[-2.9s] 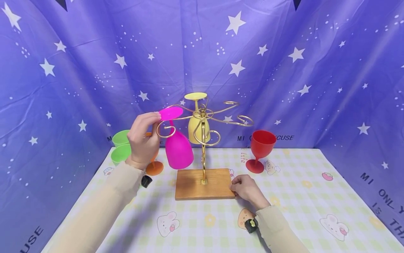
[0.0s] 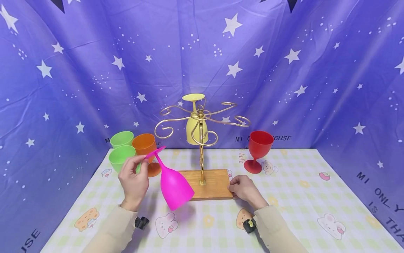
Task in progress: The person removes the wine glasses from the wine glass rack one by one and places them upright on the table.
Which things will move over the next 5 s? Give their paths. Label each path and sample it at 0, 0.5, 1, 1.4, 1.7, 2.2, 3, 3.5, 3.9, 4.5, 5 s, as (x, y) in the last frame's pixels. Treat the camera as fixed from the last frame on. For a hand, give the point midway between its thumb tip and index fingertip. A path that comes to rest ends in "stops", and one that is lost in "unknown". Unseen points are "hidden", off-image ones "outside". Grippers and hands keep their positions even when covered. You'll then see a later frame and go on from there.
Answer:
magenta plastic wine glass: (172, 183) (177, 188) (181, 192) (181, 193) (183, 191) (184, 190) (184, 184) (186, 181) (188, 179) (193, 177) (198, 175)
left hand: (150, 158) (156, 164) (161, 168) (162, 170) (163, 170) (164, 172) (165, 174) (166, 176) (169, 177) (172, 180) (176, 183)
right hand: (235, 188) (235, 188) (235, 188) (234, 186) (231, 182) (220, 180) (218, 180) (208, 191) (204, 195) (203, 196) (210, 190)

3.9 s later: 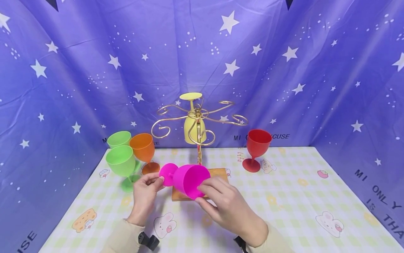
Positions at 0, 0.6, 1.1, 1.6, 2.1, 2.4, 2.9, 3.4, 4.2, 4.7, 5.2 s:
magenta plastic wine glass: (186, 179) (191, 176) (196, 174) (200, 173) (209, 173) (213, 171) (218, 170) (226, 170) (243, 167) (252, 168) (262, 165)
left hand: (167, 177) (170, 180) (174, 183) (178, 183) (177, 185) (177, 187) (177, 189) (178, 190) stops
right hand: (201, 195) (201, 196) (208, 190) (211, 186) (221, 183) (225, 182) (231, 178) (239, 177) (253, 173) (261, 171) (270, 166)

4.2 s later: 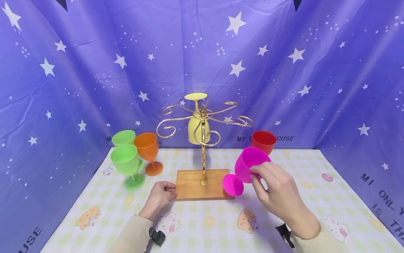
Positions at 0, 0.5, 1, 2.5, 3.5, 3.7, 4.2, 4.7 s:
magenta plastic wine glass: (248, 169) (257, 169) (266, 166) (283, 157) (283, 154) stops
right hand: (258, 174) (266, 173) (275, 168) (291, 155) (290, 150) stops

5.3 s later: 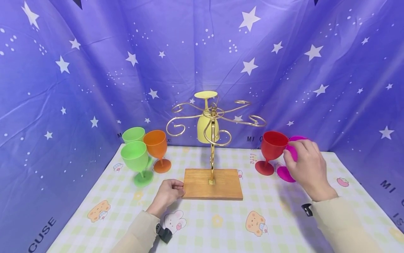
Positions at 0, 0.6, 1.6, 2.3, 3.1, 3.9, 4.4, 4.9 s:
left hand: (188, 191) (189, 191) (189, 191) (189, 190) (188, 190) (185, 176) (188, 161) (193, 143)
right hand: (294, 148) (274, 158) (263, 168) (254, 173) (251, 178) (249, 182) (248, 185) (247, 187)

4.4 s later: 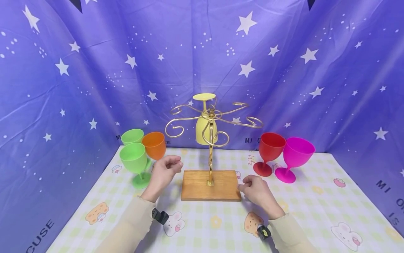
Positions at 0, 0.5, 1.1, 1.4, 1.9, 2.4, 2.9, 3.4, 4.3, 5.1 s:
yellow plastic wine glass: (206, 125) (206, 125) (206, 125) (206, 125) (206, 125) (203, 126) (199, 126) (195, 127) stops
left hand: (186, 162) (192, 144) (182, 127) (177, 119) (177, 113) (175, 115) (173, 118) (172, 121) (168, 114) (183, 101)

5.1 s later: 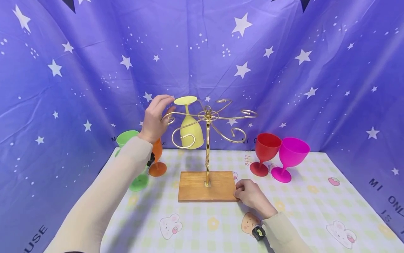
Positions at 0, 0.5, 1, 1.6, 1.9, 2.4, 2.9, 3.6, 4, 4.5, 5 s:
yellow plastic wine glass: (190, 128) (192, 128) (186, 129) (183, 132) (185, 128) (189, 128) (189, 131) (186, 137) (183, 140) (178, 143) (172, 150)
left hand: (179, 102) (183, 102) (182, 102) (177, 102) (179, 100) (182, 100) (181, 102) (177, 107) (170, 109) (162, 115) (154, 120)

